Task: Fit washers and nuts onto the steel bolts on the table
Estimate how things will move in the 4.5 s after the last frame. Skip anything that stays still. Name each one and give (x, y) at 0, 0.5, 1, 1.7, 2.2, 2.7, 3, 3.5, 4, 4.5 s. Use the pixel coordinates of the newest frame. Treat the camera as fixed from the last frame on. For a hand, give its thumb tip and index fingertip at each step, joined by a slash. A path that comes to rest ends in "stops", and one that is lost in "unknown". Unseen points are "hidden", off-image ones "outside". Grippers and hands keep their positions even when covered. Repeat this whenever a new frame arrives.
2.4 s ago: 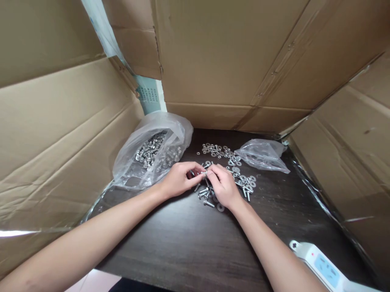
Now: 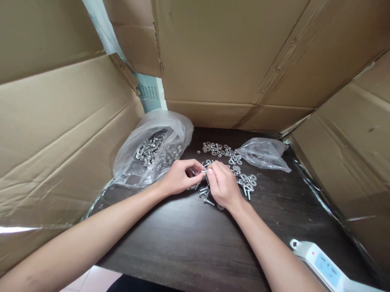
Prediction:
left hand: (204, 174)/(205, 172) (205, 177)/(206, 175) (205, 176)/(207, 175) (204, 175)/(205, 174) (204, 177)/(206, 175) (204, 176)/(205, 175) (204, 177)/(206, 175) (204, 177)/(205, 176) (205, 177)/(206, 176) (202, 173)/(199, 178)

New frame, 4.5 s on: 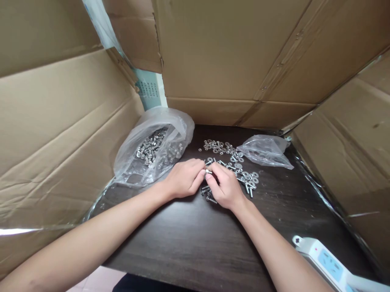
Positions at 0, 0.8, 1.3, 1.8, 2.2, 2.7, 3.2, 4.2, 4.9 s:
left hand: (205, 171)/(201, 176) (205, 170)/(204, 172) (205, 171)/(201, 176) (204, 172)/(203, 171) (205, 172)/(207, 169) (205, 173)/(207, 171) (205, 173)/(206, 170) (203, 168)/(204, 166) (204, 169)/(204, 167)
right hand: (208, 173)/(209, 180) (211, 167)/(212, 179) (208, 172)/(209, 174) (208, 170)/(209, 174) (211, 164)/(215, 179) (209, 169)/(215, 180) (209, 167)/(213, 180) (212, 167)/(210, 161) (210, 167)/(207, 171)

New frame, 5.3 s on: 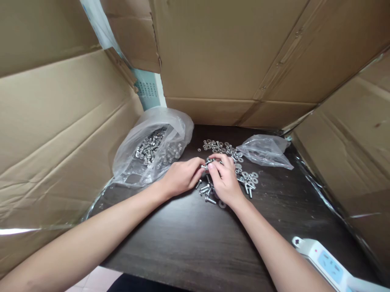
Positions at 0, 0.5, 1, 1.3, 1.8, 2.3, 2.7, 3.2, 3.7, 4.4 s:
right hand: (211, 165)/(208, 169) (207, 169)/(207, 171) (211, 168)/(207, 168) (211, 169)/(207, 168) (211, 170)/(206, 168) (209, 168)/(206, 173) (210, 167)/(208, 175) (210, 167)/(211, 179) (211, 166)/(216, 182) (212, 165)/(216, 179)

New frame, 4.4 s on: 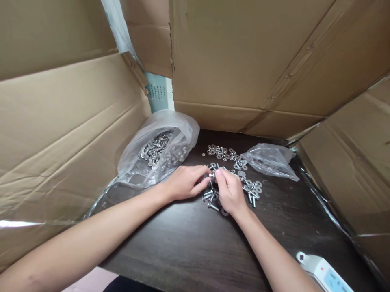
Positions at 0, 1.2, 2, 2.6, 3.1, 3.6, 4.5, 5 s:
right hand: (217, 170)/(220, 185) (210, 180)/(209, 179) (211, 175)/(209, 176) (211, 174)/(209, 179) (211, 172)/(213, 184) stops

